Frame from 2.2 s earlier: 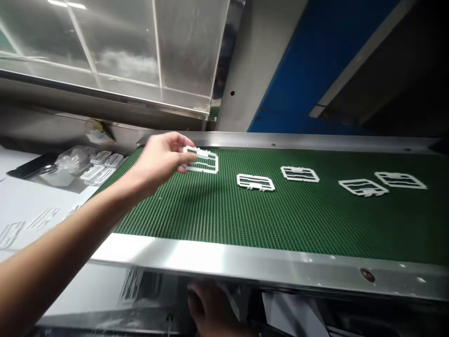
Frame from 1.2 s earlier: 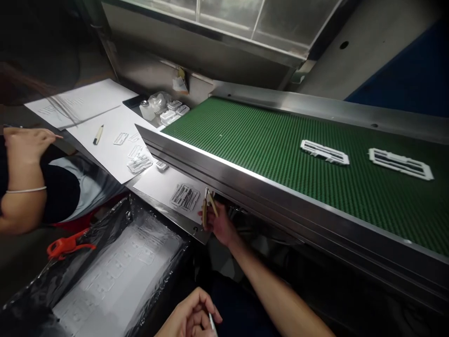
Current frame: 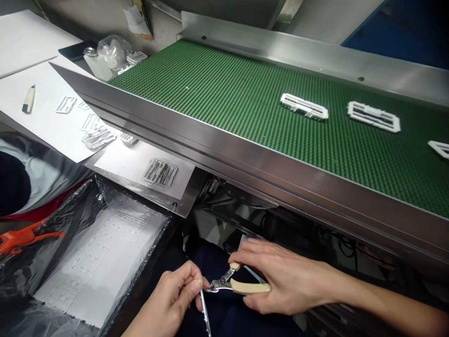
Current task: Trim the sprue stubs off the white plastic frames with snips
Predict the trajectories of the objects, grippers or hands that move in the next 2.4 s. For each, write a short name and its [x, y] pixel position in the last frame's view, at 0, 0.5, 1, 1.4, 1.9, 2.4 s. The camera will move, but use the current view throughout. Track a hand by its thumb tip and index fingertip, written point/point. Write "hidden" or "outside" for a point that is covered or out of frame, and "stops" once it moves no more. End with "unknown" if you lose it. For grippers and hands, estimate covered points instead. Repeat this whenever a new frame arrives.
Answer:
white plastic frame: [206, 314] [207, 317] [209, 319] [209, 318] [207, 295] [194, 293]
snips with beige handles: [234, 282] [231, 284] [231, 283] [230, 282] [237, 249] [232, 263]
left hand: [206, 274]/[203, 295] [207, 272]/[201, 297] [210, 275]/[203, 300] [210, 274]/[202, 299] [215, 298]/[208, 275] [186, 257]/[210, 262]
right hand: [252, 306]/[232, 272] [252, 306]/[237, 277] [253, 302]/[238, 277] [251, 298]/[243, 278] [242, 268]/[243, 263] [241, 277]/[234, 259]

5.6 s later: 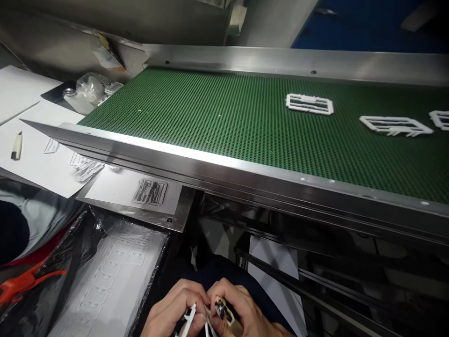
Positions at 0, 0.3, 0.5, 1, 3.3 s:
white plastic frame: hidden [207, 334] outside outside hidden
snips with beige handles: [224, 313] [235, 302] [237, 311] [239, 314] [240, 262]
right hand: [207, 323]/[212, 314] [250, 313]/[233, 301] [270, 316]/[246, 300] [277, 316]/[257, 307] [246, 276]/[247, 274]

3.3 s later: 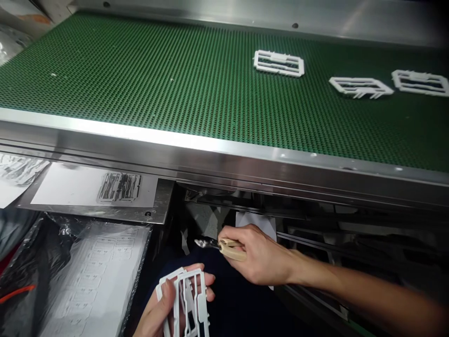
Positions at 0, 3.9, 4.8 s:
white plastic frame: [279, 64] hidden [195, 324]
snips with beige handles: [223, 247] [206, 292] [204, 295]
right hand: [229, 260]/[230, 258] [235, 293]/[219, 281] [230, 298]/[219, 278]

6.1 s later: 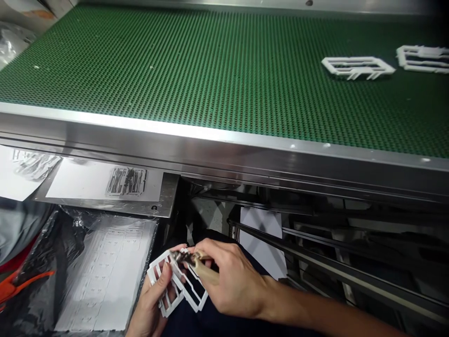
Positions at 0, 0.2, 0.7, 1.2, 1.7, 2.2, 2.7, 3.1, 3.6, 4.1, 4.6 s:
white plastic frame: [163, 283] [163, 285] [171, 301] [173, 303] [176, 297] stops
white plastic frame: [167, 285] [168, 287] [175, 303] [177, 305] [179, 299] stops
white plastic frame: [189, 282] [189, 290] [193, 309] [194, 311] [193, 307] [194, 307] [194, 307] [194, 309] stops
snips with beige handles: [196, 263] [209, 245] [217, 260] [217, 261] [215, 258] [212, 260] [213, 260] [215, 256] [212, 261] [213, 259] [200, 258]
left hand: [172, 261]/[177, 249] [168, 261]/[180, 252] [176, 271]/[194, 268] [179, 274]/[195, 271] [180, 268]/[196, 266] [180, 267]/[197, 265] [180, 266]/[195, 265] [180, 265]/[198, 270] [180, 266]/[197, 267] [182, 266]/[200, 273] [181, 268]/[195, 261]
right hand: [199, 268]/[197, 264] [214, 251]/[210, 248] [240, 260]/[226, 253] [239, 254]/[231, 254] [237, 259]/[228, 253] [237, 257]/[227, 254] [235, 254]/[226, 253] [234, 255]/[226, 252] [233, 255]/[225, 253] [235, 256]/[225, 254] [201, 266]/[208, 257]

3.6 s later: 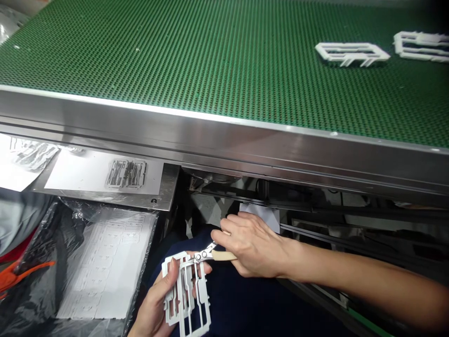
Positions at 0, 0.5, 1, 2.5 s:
snips with beige handles: [213, 253] [213, 251] [200, 249] [194, 248]
right hand: [233, 247]/[226, 245] [235, 248]/[225, 246] [202, 257]/[208, 249] [198, 267]/[196, 255]

